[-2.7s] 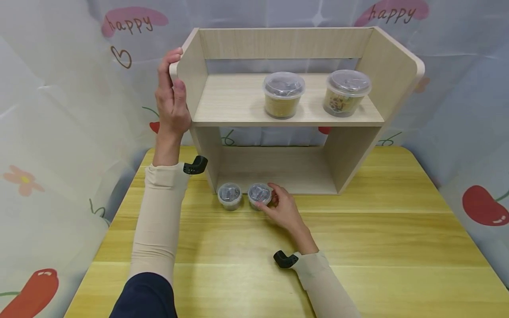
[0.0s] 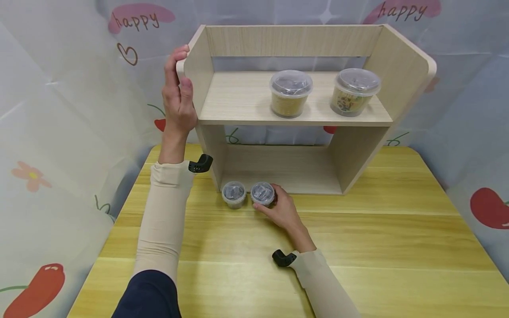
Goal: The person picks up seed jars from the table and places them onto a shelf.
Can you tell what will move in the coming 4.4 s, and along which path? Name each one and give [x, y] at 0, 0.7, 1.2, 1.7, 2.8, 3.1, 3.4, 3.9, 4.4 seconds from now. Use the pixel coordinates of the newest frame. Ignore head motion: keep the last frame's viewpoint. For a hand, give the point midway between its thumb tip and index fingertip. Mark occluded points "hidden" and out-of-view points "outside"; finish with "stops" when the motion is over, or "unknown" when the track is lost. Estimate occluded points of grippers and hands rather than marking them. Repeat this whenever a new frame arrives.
small clear lidded seed jar with green label: [263, 195] [267, 193] [273, 190] [278, 188] [291, 184] [295, 182] [299, 181] [303, 180] [306, 178]
right hand: [263, 195] [268, 192] [274, 190] [280, 188] [293, 184] [297, 182] [300, 181] [304, 180] [308, 179]

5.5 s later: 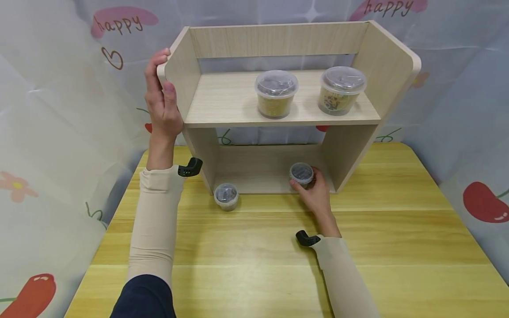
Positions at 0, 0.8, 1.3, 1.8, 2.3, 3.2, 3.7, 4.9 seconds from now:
right hand: [304, 176] [302, 175] [303, 175] [305, 176] [307, 178] [304, 187] [297, 193] [283, 192]

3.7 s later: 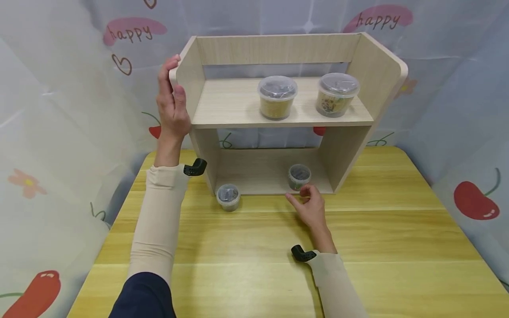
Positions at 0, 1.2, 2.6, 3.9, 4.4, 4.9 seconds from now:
right hand: [296, 193] [283, 193] [273, 194] [263, 194] [260, 195] [256, 196]

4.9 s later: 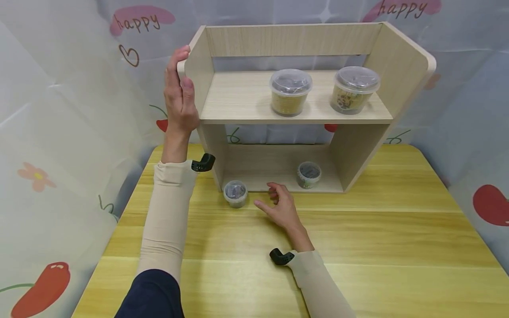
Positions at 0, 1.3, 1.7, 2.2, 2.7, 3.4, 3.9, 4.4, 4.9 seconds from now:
right hand: [263, 193] [254, 195] [251, 194] [247, 192] [245, 193] [242, 193] stops

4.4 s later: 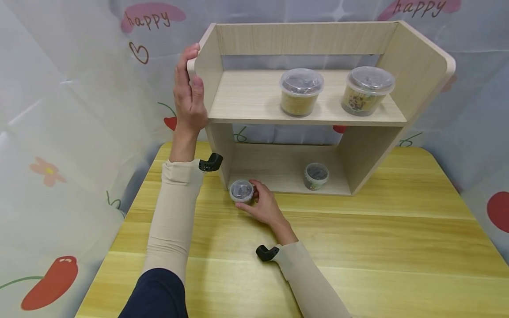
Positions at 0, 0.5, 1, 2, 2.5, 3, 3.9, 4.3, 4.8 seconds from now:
small clear lidded seed jar: [242, 193] [242, 192] [241, 192] [243, 193] [245, 191] [249, 189] [262, 181] [266, 179] [270, 175]
right hand: [245, 193] [244, 193] [243, 193] [245, 193] [247, 192] [251, 190] [263, 182] [268, 179] [271, 176]

